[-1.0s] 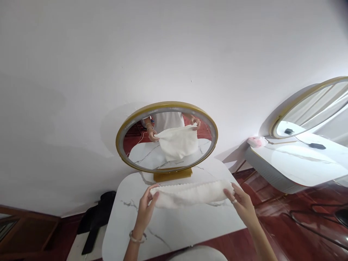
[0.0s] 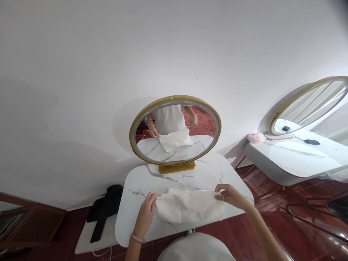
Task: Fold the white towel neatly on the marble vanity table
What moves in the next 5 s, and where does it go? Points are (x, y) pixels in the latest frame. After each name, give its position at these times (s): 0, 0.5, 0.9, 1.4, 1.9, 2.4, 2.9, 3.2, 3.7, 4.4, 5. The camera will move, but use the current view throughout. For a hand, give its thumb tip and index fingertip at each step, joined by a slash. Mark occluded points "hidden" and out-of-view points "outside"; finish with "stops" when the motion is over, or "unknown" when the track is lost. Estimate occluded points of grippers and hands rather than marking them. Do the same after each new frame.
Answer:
white towel: (190, 206) (190, 207) (194, 185) (244, 202) (228, 196) (223, 194) (213, 186) (211, 178) (217, 187) (216, 175) (211, 169)
left hand: (156, 197)/(162, 197) (159, 201)/(162, 203) (165, 182)/(162, 186) (202, 215)/(200, 221) (194, 176)/(195, 178) (194, 175)/(195, 170) (203, 165)/(196, 159) (203, 160)/(201, 155) (210, 177)/(211, 167) (209, 178)/(205, 169) (204, 169)/(199, 161)
right hand: (215, 197)/(217, 196) (213, 191)/(216, 193) (220, 165)/(221, 165) (303, 207)/(295, 205) (236, 167)/(238, 169) (224, 161)/(222, 159) (209, 167)/(208, 159) (208, 161)/(208, 155) (223, 184)/(223, 172) (222, 182)/(222, 171) (216, 172)/(217, 162)

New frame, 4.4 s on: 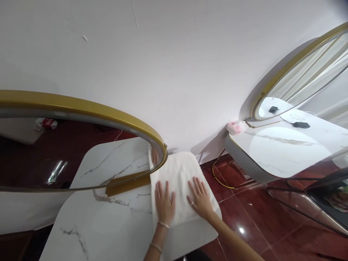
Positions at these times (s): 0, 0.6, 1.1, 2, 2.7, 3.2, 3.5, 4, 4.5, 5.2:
white towel: (181, 188) (178, 178) (181, 211) (174, 224) (109, 246) (96, 241) (102, 221) (93, 242) (95, 238) (96, 217)
left hand: (172, 193)/(168, 182) (170, 179)/(164, 170) (175, 234)/(171, 219) (159, 201)/(149, 190) (101, 223)/(93, 210) (96, 211)/(91, 201) (94, 198)/(89, 190) (94, 213)/(92, 201) (96, 210)/(95, 198) (81, 232)/(80, 218)
right hand: (189, 196)/(189, 182) (185, 181)/(185, 168) (190, 224)/(191, 207) (176, 209)/(179, 192) (115, 217)/(119, 202) (105, 212)/(104, 198) (105, 192)/(113, 181) (102, 209)/(103, 197) (97, 217)/(98, 205) (97, 196)/(104, 185)

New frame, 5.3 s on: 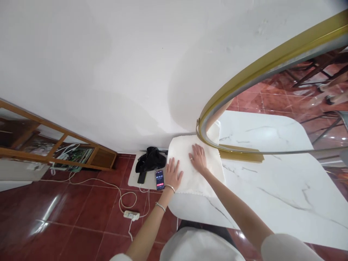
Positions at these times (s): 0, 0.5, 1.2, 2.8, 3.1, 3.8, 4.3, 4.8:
white towel: (193, 166) (199, 194) (191, 168) outside hidden outside outside outside
left hand: (181, 172)/(179, 161) (184, 205)/(183, 191) (180, 174)/(176, 164) outside unknown
right hand: (191, 154)/(192, 147) (198, 215)/(196, 198) (190, 180)/(189, 167) unknown

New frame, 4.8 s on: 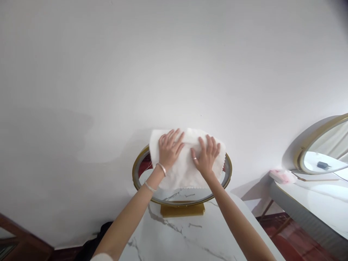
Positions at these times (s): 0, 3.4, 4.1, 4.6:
white towel: (186, 159) (166, 180) (186, 210) (202, 162)
left hand: (184, 145)/(186, 134) (162, 182)/(156, 169) (178, 215)/(176, 202) (197, 159)/(196, 146)

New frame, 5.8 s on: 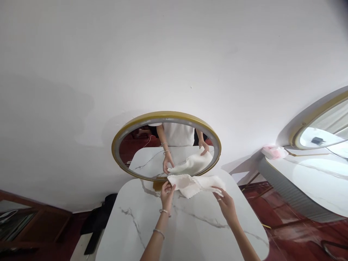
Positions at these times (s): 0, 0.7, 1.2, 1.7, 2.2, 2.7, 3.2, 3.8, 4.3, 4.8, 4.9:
white towel: (196, 185) (198, 199) (207, 220) (217, 243) (218, 232) (217, 230) (215, 204) (215, 208) (219, 194) (219, 219) (220, 217)
left hand: (174, 184)/(168, 181) (167, 193)/(168, 186) (162, 189)/(166, 191) (166, 244)/(161, 244) (183, 191)/(189, 194) (195, 209)/(193, 194) (204, 184)/(198, 176) (205, 200)/(206, 187) (214, 183)/(211, 174) (212, 243)/(211, 221) (214, 239)/(212, 218)
right hand: (215, 195)/(211, 188) (240, 201)/(239, 201) (244, 192)/(248, 193) outside/(290, 253) (231, 189)/(234, 192) (209, 203)/(210, 192) (208, 181)/(209, 174) (219, 196)/(222, 186) (225, 182)/(226, 176) (230, 231)/(233, 214) (230, 227)/(233, 211)

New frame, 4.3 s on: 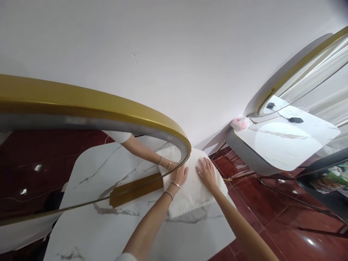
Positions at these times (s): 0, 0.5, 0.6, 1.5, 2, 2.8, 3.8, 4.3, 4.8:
white towel: (193, 183) (195, 212) (196, 211) (201, 212) (200, 212) (158, 243) (109, 239) (109, 233) (98, 255)
left hand: (188, 173)/(184, 163) (190, 242)/(187, 221) (191, 237)/(187, 217) (177, 208)/(173, 200) (173, 195)/(170, 182) (136, 215)/(128, 202) (96, 218)/(90, 205) (96, 221)/(96, 207) (92, 234)/(90, 219)
right hand: (198, 168)/(199, 161) (206, 220)/(208, 204) (206, 216)/(208, 200) (209, 220)/(212, 203) (205, 204)/(207, 189) outside (105, 220)/(107, 204) (100, 211)/(105, 196) (102, 227)/(102, 210)

